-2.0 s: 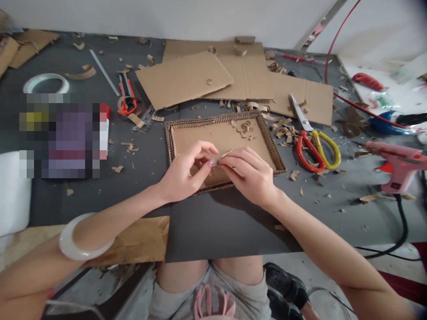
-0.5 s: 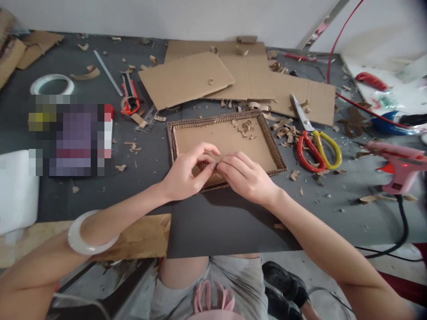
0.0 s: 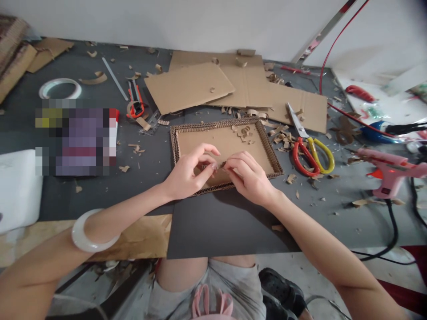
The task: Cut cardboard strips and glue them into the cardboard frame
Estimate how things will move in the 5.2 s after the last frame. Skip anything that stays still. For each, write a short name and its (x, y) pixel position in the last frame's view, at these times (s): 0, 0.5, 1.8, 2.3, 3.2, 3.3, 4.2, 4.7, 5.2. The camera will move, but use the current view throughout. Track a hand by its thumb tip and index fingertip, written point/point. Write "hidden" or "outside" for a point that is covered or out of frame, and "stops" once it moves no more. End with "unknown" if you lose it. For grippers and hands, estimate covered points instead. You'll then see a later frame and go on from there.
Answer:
right hand: (226, 170)/(222, 173) (225, 170)/(220, 173) (227, 172)/(223, 178) (226, 172)/(224, 178) (226, 169)/(226, 173) (227, 169)/(226, 174) (231, 166)/(232, 170) (227, 169)/(228, 172) (226, 172)/(227, 174)

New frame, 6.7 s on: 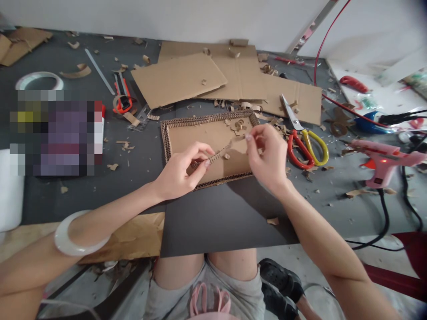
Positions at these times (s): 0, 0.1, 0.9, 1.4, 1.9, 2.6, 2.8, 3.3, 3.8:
left hand: (208, 164)/(213, 157) (208, 164)/(212, 157) (210, 166)/(214, 153) (211, 169)/(215, 155) (211, 168)/(215, 155) (210, 169)/(214, 156) (211, 171)/(214, 157) (211, 172)/(217, 160) (210, 168)/(213, 157)
right hand: (251, 135)/(250, 139) (261, 127)/(262, 134) (221, 163)/(210, 160) (219, 165)/(211, 167) (221, 164)/(212, 164) (222, 163)/(220, 164) (217, 165)/(217, 167) (217, 164)/(218, 171) (220, 159)/(221, 160)

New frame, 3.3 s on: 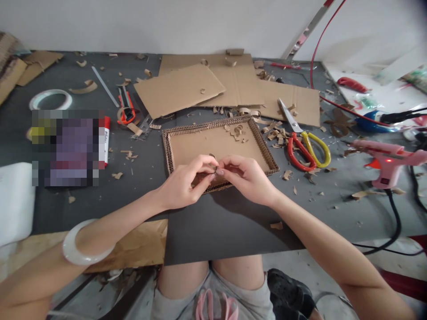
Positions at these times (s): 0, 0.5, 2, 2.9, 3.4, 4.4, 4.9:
left hand: (212, 178)/(217, 166) (211, 174)/(213, 163) (211, 173)/(213, 165) (210, 174)/(212, 166) (214, 175)/(217, 174) (212, 172)/(215, 176) (213, 176)/(215, 180)
right hand: (217, 171)/(219, 177) (221, 165)/(222, 166) (221, 169)/(217, 173) (227, 157)/(227, 146) (222, 164)/(224, 164) (222, 169)/(215, 170) (222, 172)/(216, 176)

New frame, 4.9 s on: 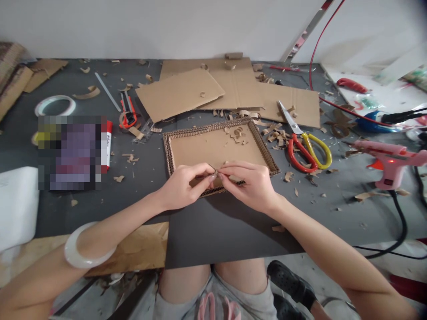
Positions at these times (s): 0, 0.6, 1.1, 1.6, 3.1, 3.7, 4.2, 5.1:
right hand: (222, 175)/(217, 178) (223, 173)/(217, 176) (223, 172)/(218, 178) (222, 173)/(216, 178) (226, 168)/(227, 172) (243, 148)/(245, 153) (229, 167)/(220, 161) (222, 174)/(211, 173)

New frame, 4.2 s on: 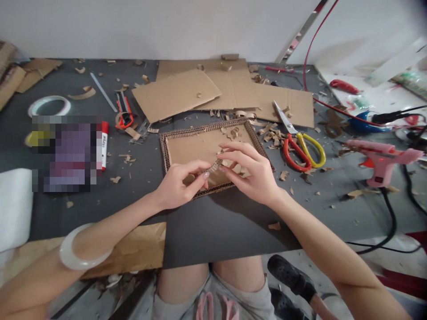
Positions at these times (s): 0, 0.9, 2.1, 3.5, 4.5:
right hand: (225, 167)/(216, 161) (218, 174)/(207, 173) (219, 171)/(216, 175) (221, 169)/(213, 170) (219, 171)/(215, 175)

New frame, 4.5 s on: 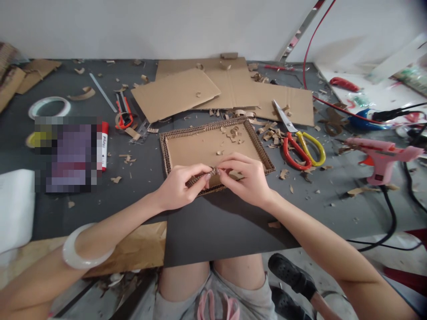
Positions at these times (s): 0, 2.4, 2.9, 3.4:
thin corrugated cardboard strip: (213, 172) (129, 77) (144, 89) (177, 116)
rectangular cardboard frame tray: (215, 155) outside (241, 97) (225, 146)
left hand: (209, 176)/(213, 180) (123, 88)/(139, 93) (137, 98)/(150, 102) (167, 128)/(177, 128)
right hand: (220, 170)/(215, 174) (298, 78)/(295, 56) unknown

